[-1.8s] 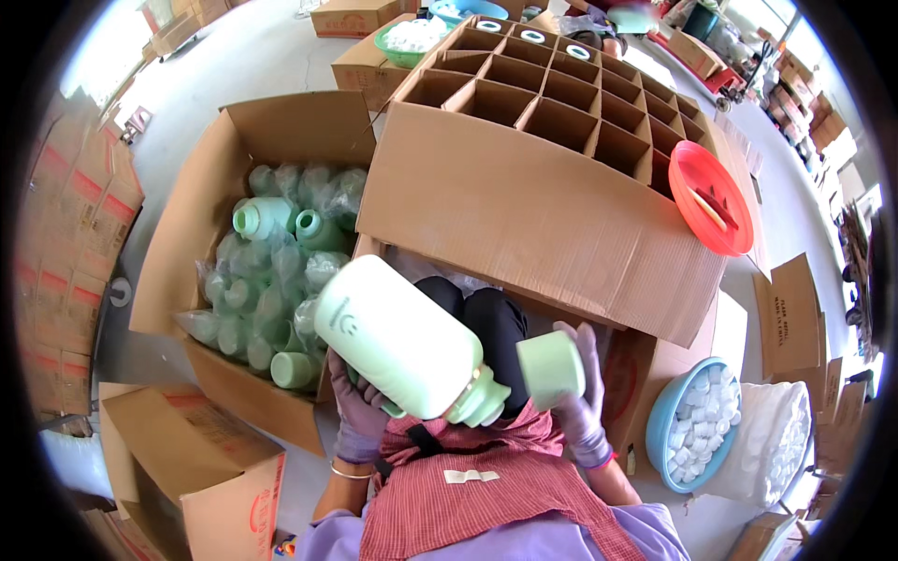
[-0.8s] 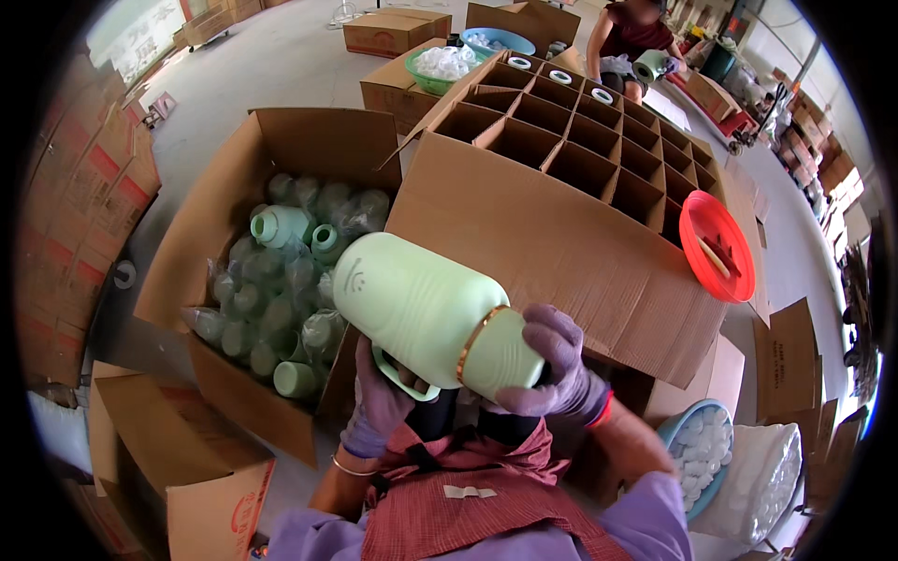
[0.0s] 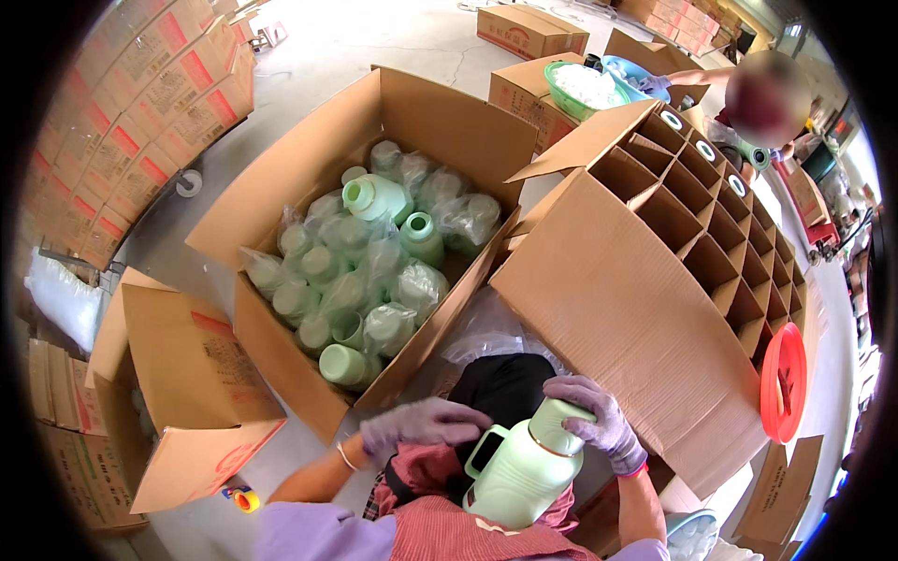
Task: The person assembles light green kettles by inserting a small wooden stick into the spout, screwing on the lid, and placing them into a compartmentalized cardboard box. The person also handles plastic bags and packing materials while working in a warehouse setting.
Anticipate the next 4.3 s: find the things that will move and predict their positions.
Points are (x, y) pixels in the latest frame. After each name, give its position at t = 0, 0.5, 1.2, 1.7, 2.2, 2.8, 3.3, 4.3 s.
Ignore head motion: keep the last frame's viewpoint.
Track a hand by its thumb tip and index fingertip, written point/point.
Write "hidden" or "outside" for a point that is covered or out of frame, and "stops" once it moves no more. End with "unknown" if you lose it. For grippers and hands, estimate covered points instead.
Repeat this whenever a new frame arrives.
light green thermos with handle: (522, 474) (507, 469) (507, 469) (507, 469) (507, 469) (413, 395) (453, 233) (450, 243)
light green cup cap: (563, 422) (542, 417) (542, 417) (542, 417) (542, 417) hidden hidden hidden
clear plastic bag: (467, 222) (467, 222) (507, 173) (528, 355) (497, 443) (406, 396) (448, 230) (450, 238)
left hand: (471, 425)/(483, 415) (447, 232)/(441, 218) (423, 176)/(439, 122) (480, 408)/(497, 379) (423, 494)/(435, 478) (377, 400)/(393, 384) (431, 253)/(432, 244) (366, 202)/(369, 188)
right hand: (562, 430)/(551, 394) (587, 343)/(577, 323) (544, 237)/(541, 231) (585, 427)/(594, 417) (516, 532)/(520, 525) (497, 413)/(489, 400) (560, 272)/(556, 248) (554, 285)/(549, 261)

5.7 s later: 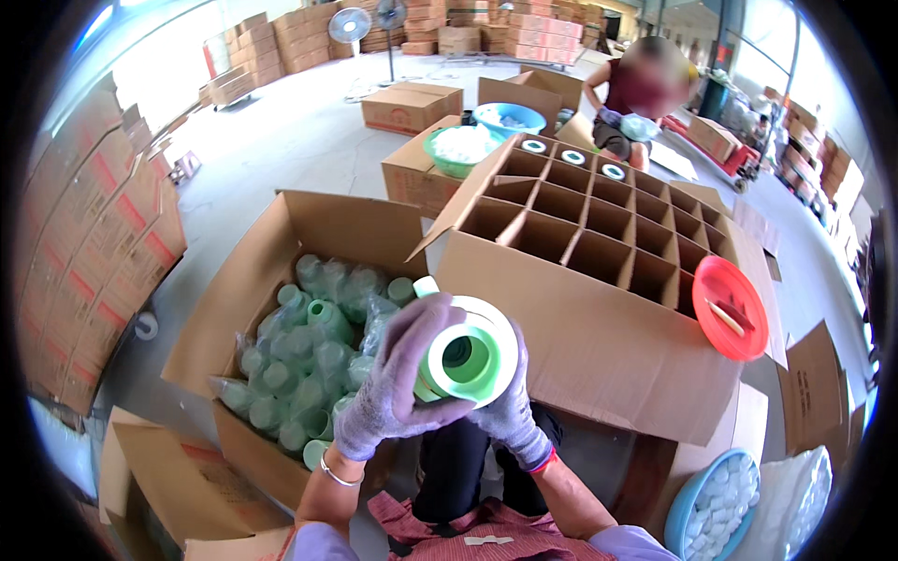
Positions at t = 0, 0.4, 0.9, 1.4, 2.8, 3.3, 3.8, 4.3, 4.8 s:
light green thermos with handle: (466, 351) (476, 385) (442, 371) (488, 297) (407, 260) (421, 294) (437, 292) (431, 307) (471, 319)
small knife with pale handle: (725, 318) (725, 318) (715, 311) (731, 283) (524, 468) (503, 494) (524, 459) (564, 410) (668, 358)
left hand: (473, 398)/(447, 311) (496, 401)/(465, 340) (481, 449)/(444, 346) (532, 370)/(529, 313) (468, 385)/(480, 387) (513, 388)/(474, 388) (500, 379)/(472, 339) (479, 372)/(456, 323) (444, 351)/(401, 296)
right hand: (444, 401)/(501, 326) (469, 439)/(523, 392) (715, 329)/(718, 318) (730, 300)/(735, 300) (510, 457)/(486, 442) (497, 460)/(442, 479) (516, 426)/(489, 447) (572, 421)/(571, 405) (678, 308)/(688, 284)

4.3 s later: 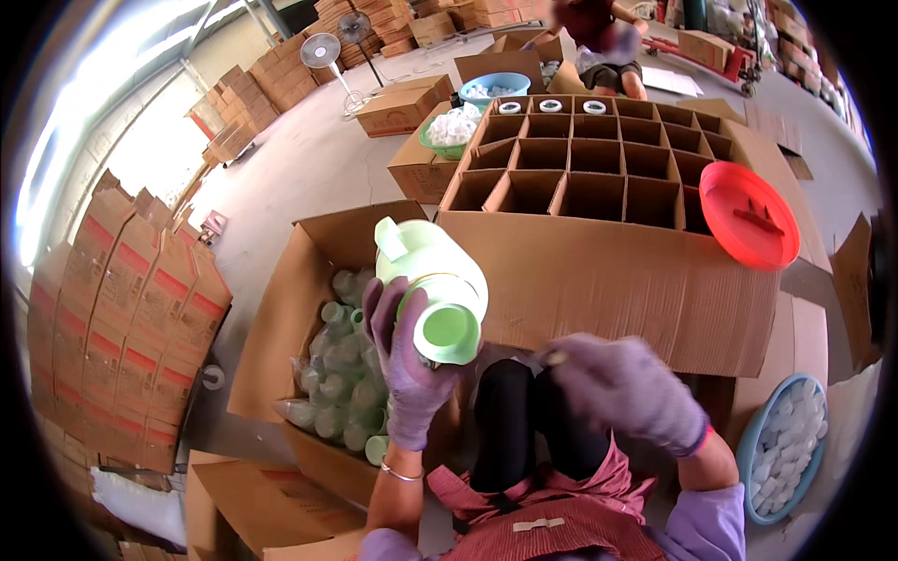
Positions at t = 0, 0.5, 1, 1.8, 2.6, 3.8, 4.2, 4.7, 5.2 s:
light green thermos with handle: (435, 285) (484, 284) (541, 456) (550, 451) stops
small knife with pale handle: (558, 359) (676, 279) (735, 226) stops
round green thermos base with black center: hidden hidden (511, 411) (524, 413) (504, 323) (522, 236) (584, 230) (566, 155) (566, 155)
left hand: (472, 335)/(422, 292) (423, 321)/(381, 281) (477, 409)/(491, 387) (485, 446)/(485, 391) (480, 351)/(504, 338) (488, 244)/(524, 233) (546, 270)/(567, 253) (521, 199)/(518, 186) (520, 199)/(511, 180)
right hand: (567, 369)/(567, 352) (690, 225)/(693, 195) (518, 452)/(518, 423) (578, 411)/(584, 371) (522, 354)/(505, 298) (533, 279)/(519, 218) (584, 227)/(568, 217) (594, 96)/(597, 94) (595, 71)/(597, 52)

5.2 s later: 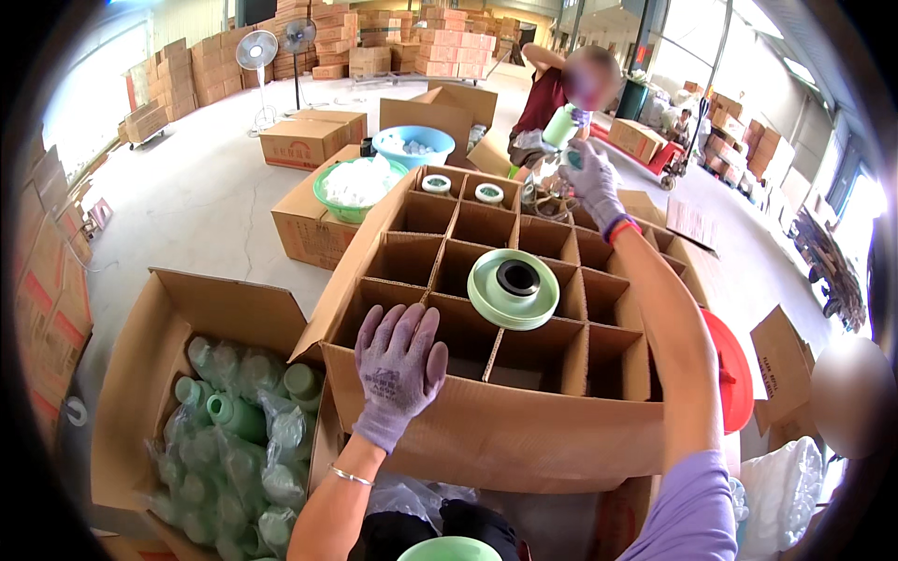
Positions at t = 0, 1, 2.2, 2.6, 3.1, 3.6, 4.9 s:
light green thermos with handle: (449, 551) (449, 551) outside outside outside outside outside
round green thermos base with black center: (514, 288) (514, 288) (514, 288) (514, 288) (520, 288) (421, 478) outside
silver glass thermos liner: (553, 194) (362, 552) outside outside outside outside hidden
left hand: (441, 342)/(432, 312) (313, 518)/(304, 472) outside outside/(330, 556) outside (392, 519)/(416, 456) outside
right hand: (561, 165)/(570, 142) outside/(462, 549) outside outside (535, 309)/(521, 277) (437, 503)/(452, 451) outside/(425, 546)

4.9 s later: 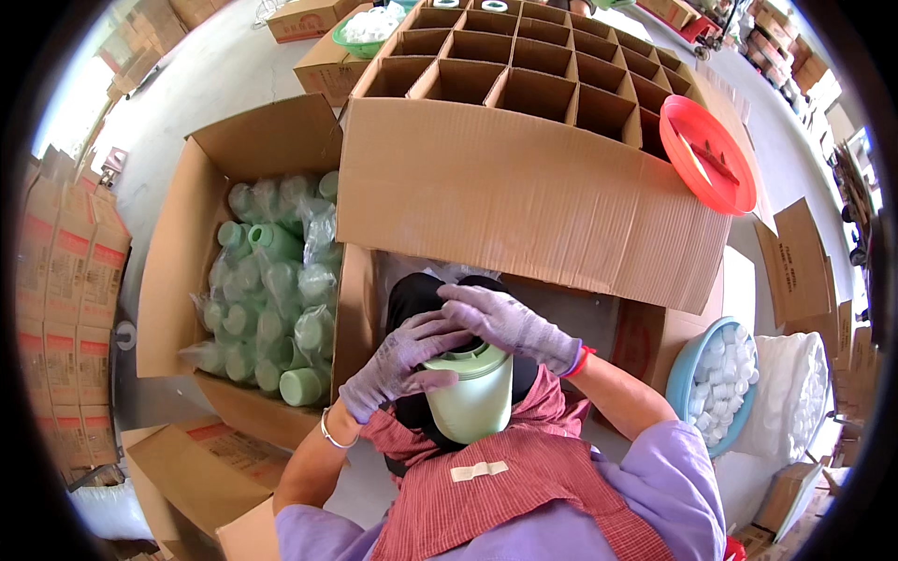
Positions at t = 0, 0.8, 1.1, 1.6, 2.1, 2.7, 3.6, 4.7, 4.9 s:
light green thermos with handle: (470, 396) (517, 397) (499, 414) (495, 384) (521, 343) (529, 342) (456, 312) (500, 366) (510, 316)
round green thermos base with black center: (467, 353) (567, 374) (544, 401) (560, 369) (575, 330) (589, 329) (466, 263) (537, 338) (561, 296)
red pronged wrench tool: (714, 160) (714, 160) (714, 160) (714, 160) (714, 160) (714, 160) (712, 158) (614, 360) (584, 251)
left hand: (456, 387)/(468, 334) (478, 370)/(479, 358) (480, 376)/(488, 386) (448, 351)/(461, 339) (472, 331)/(486, 314) (472, 317)/(481, 303) (403, 307)/(411, 296) (484, 337)/(492, 323) (428, 304)/(445, 283)
right hand: (452, 312)/(442, 293) (576, 369)/(544, 341) (544, 417)/(513, 370) (566, 378)/(548, 307) (571, 288)/(555, 268) (587, 304)/(580, 253) (709, 145)/(710, 140) (598, 353)/(588, 338) (577, 275)/(586, 262)

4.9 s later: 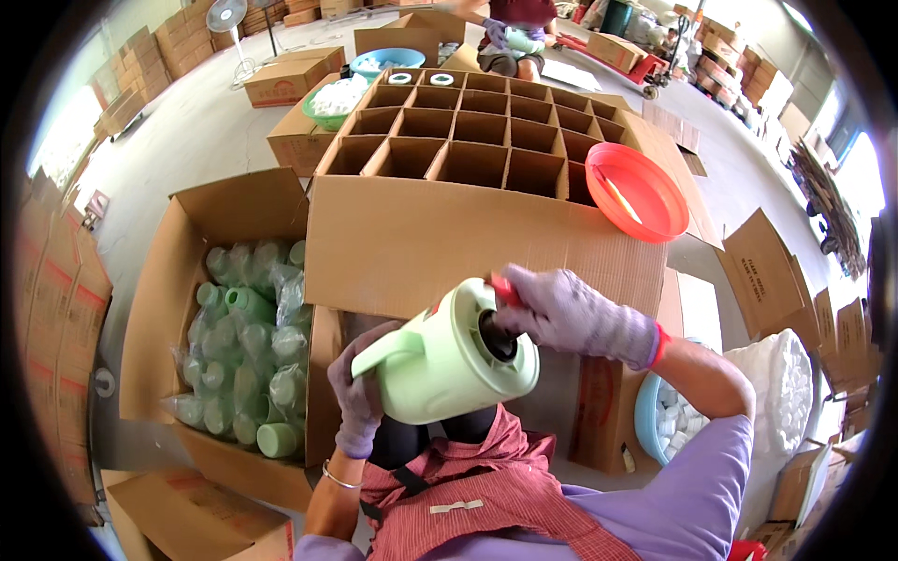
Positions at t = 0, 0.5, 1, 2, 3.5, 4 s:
light green thermos with handle: (449, 356) (403, 369) (413, 426) (404, 361) (378, 347) (397, 390)
round green thermos base with black center: (495, 337) (412, 323) (381, 386) hidden hidden (360, 356)
red pronged wrench tool: (505, 295) (565, 201) (644, 199) stops
white thermos stopper: hidden hidden hidden (518, 381) (474, 353) hidden
left hand: (379, 351)/(394, 334) (350, 369)/(363, 358) (357, 447)/(342, 399) (390, 415)/(396, 415) (390, 403)/(396, 395) (364, 420)/(362, 395)
right hand: (497, 314)/(506, 302) (557, 215)/(562, 211) (689, 216)/(690, 206) (511, 394)/(532, 348) (435, 388)/(449, 311) (433, 346)/(427, 322)

